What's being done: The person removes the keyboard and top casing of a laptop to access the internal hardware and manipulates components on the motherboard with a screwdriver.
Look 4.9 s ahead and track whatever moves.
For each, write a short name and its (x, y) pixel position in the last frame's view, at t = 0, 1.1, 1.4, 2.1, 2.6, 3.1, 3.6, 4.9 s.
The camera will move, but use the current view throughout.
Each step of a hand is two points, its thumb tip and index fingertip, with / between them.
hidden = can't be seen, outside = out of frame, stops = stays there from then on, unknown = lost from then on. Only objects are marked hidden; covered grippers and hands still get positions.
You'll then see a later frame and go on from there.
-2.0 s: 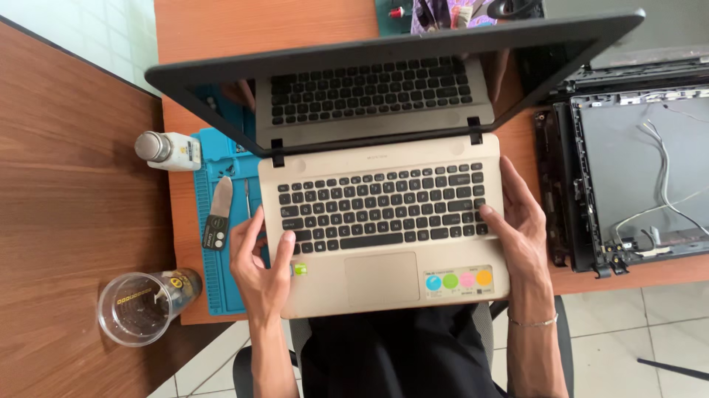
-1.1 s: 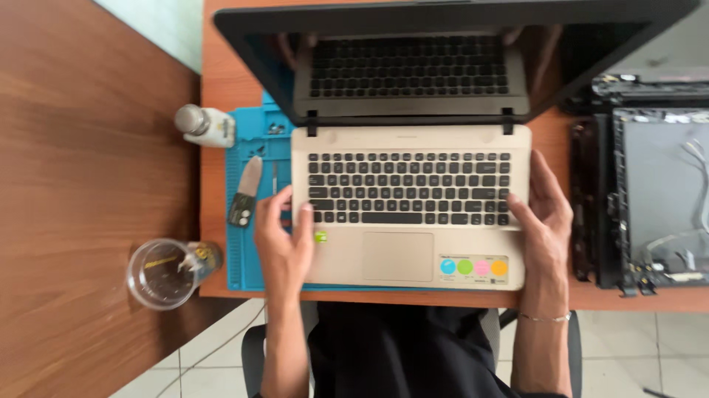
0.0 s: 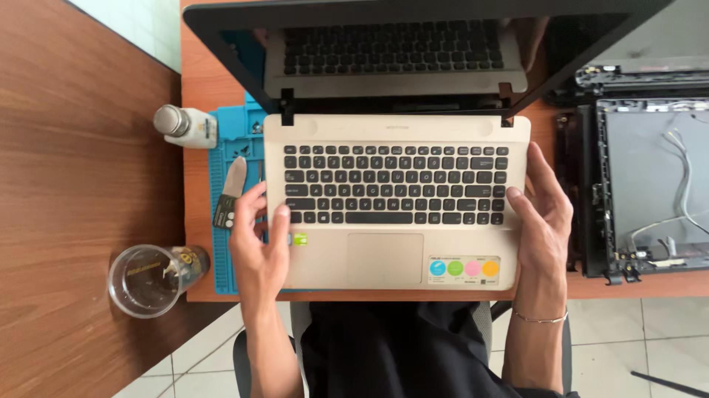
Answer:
black ASUS laptop: (397, 116) (397, 95) (397, 95) (397, 95) (397, 95) (397, 95) (397, 95) (399, 131)
gold keyboard top casing: (394, 201) (395, 221) (398, 222) (416, 203) (415, 166) (405, 200) (393, 209) (357, 247)
left hand: (283, 208)/(268, 185) (246, 219)/(252, 197) (238, 205)/(250, 182) (234, 199)/(242, 181) (232, 206)/(246, 208) (260, 223)/(262, 240) (283, 229)/(275, 221) (227, 264)/(232, 244)
right hand: (507, 191)/(532, 146) (540, 226)/(540, 151) (510, 230)/(529, 170) (560, 202)/(542, 184) (569, 192)/(551, 186) (555, 200)/(534, 212) (530, 213)/(510, 212) (646, 43)/outside

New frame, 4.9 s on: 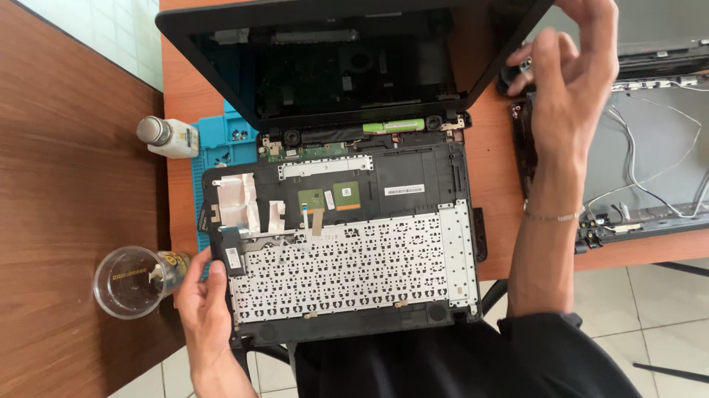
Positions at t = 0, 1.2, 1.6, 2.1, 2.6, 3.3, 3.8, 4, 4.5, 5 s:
black ASUS laptop: (360, 122) (354, 155) (366, 152) (382, 216) stops
gold keyboard top casing: (341, 243) (329, 324) (325, 315) (295, 369) (246, 369) (362, 175) (376, 191) (367, 195) (336, 192) (219, 7)
left hand: (217, 265)/(222, 248) (192, 337)/(203, 318) (185, 345)/(195, 326) outside/(136, 376) outside/(31, 397) (189, 174)/(199, 137) (242, 191)/(249, 168) (244, 198)/(249, 176) (208, 204)/(209, 188) (23, 28)/(38, 20)
right hand: (543, 27)/outside (561, 183)/(547, 172) (541, 218)/(549, 208) (438, 333)/(418, 296) (428, 342)/(401, 280) (534, 163)/(520, 122) (500, 182)/(489, 155) (488, 187)/(479, 161) (453, 179)/(445, 161) (368, 10)/outside

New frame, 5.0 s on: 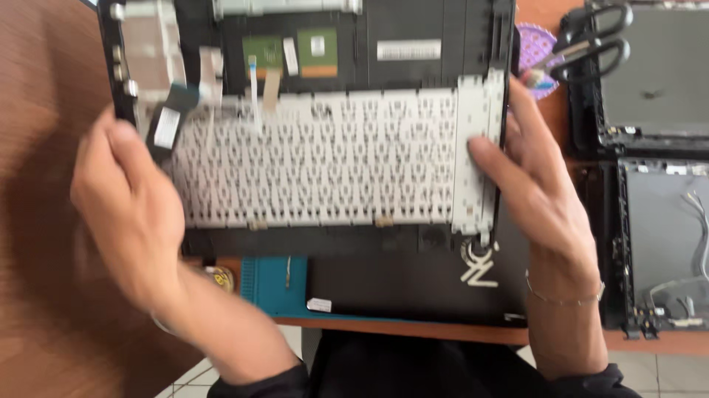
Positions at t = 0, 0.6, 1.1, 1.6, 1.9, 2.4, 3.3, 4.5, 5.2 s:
black ASUS laptop: (410, 276) (410, 276) (410, 276) (410, 276) (410, 276) (410, 276) (410, 276) (389, 214) (411, 225)
gold keyboard top casing: (316, 119) outside (315, 46) (330, 68) (329, 66) (330, 63) (313, 64) stops
left hand: (117, 132)/(127, 109) outside outside (246, 20)/(232, 39) (247, 24)/(235, 44) (245, 26)/(243, 44) (302, 156)/(283, 136) (293, 185)/(283, 163) (315, 206)/(299, 173)
right hand: (475, 144)/(480, 74) outside (394, 38)/(410, 19) (404, 46)/(415, 43) (402, 38)/(413, 38) (404, 35)/(417, 32) (482, 156)/(495, 138) (504, 229)/(512, 205) (518, 242)/(529, 208)

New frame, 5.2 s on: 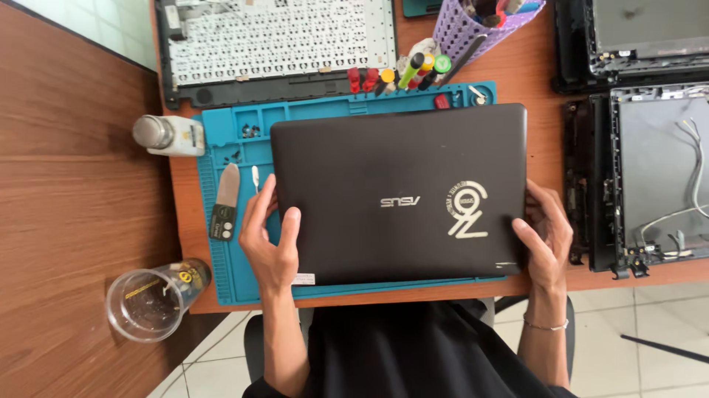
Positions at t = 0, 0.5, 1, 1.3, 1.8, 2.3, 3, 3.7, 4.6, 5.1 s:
black ASUS laptop: (400, 196) (401, 193) (402, 196) (397, 195) (398, 194) (399, 192) (400, 187) (403, 183) stops
left hand: (295, 209)/(272, 174) (409, 286)/(409, 216) (413, 288)/(428, 236) (410, 282)/(426, 240) (414, 281)/(429, 246) (412, 276)/(432, 249) (421, 272)/(431, 259) (421, 289)/(419, 286) (415, 282)/(413, 281) (391, 274)/(399, 265)
right hand: (516, 219)/(525, 180) (513, 200)/(526, 168) (518, 183)/(527, 155) (513, 186)/(524, 155) (478, 284)/(536, 188) (481, 283)/(552, 199) (500, 272)/(566, 194) (526, 269)/(590, 196) (519, 262)/(537, 196) (519, 255)/(525, 203)

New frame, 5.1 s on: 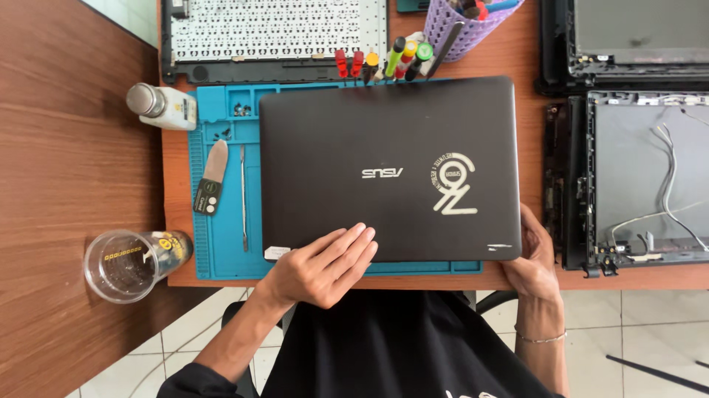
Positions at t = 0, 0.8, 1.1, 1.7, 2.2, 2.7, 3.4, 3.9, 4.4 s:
black ASUS laptop: (387, 172) (380, 188) (377, 187) (372, 178) (382, 177) (382, 135) (395, 142) (381, 136) (383, 136)
left hand: (363, 251)/(372, 242) (362, 269)/(370, 260) (365, 273)/(369, 259) (361, 271)/(361, 248) (377, 189)/(370, 167) (395, 17)/(371, 10) outside (225, 102)/(230, 80) (261, 100)/(254, 89)
right hand: (494, 248)/(503, 199) (491, 270)/(495, 224) (492, 263)/(499, 225) (489, 254)/(499, 223) (478, 254)/(495, 223) (479, 250)/(497, 224) (483, 238)/(503, 205) (531, 101)/(516, 92) (522, 84)/(503, 105)

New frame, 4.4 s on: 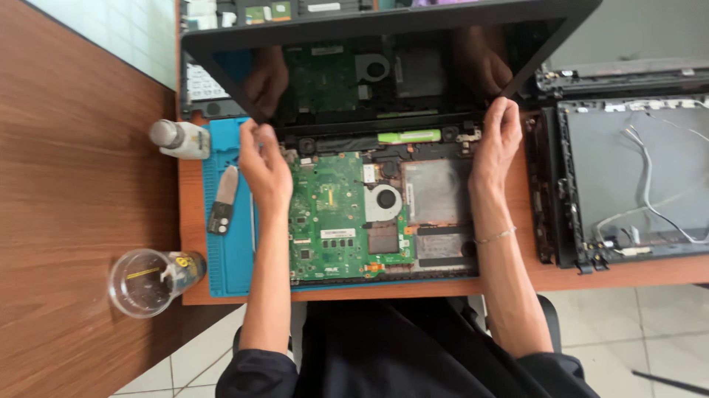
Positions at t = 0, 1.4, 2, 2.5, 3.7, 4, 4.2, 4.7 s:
black ASUS laptop: (379, 153) (381, 152) (383, 176) (374, 194) (378, 202) stops
left hand: (268, 128)/(261, 119) (376, 86)/(366, 21) (355, 169)/(365, 172) (349, 253)/(352, 257) (360, 281)/(363, 264) (370, 273)/(363, 249) (360, 213)/(356, 201) (372, 95)/(363, 56)
right hand: (500, 98)/(486, 117) (442, 203)/(477, 156) (453, 203)/(475, 167) (537, 205)/(536, 184) (476, 240)/(497, 201) (475, 234)/(495, 196) (461, 209)/(482, 170) (415, 170)/(424, 128)

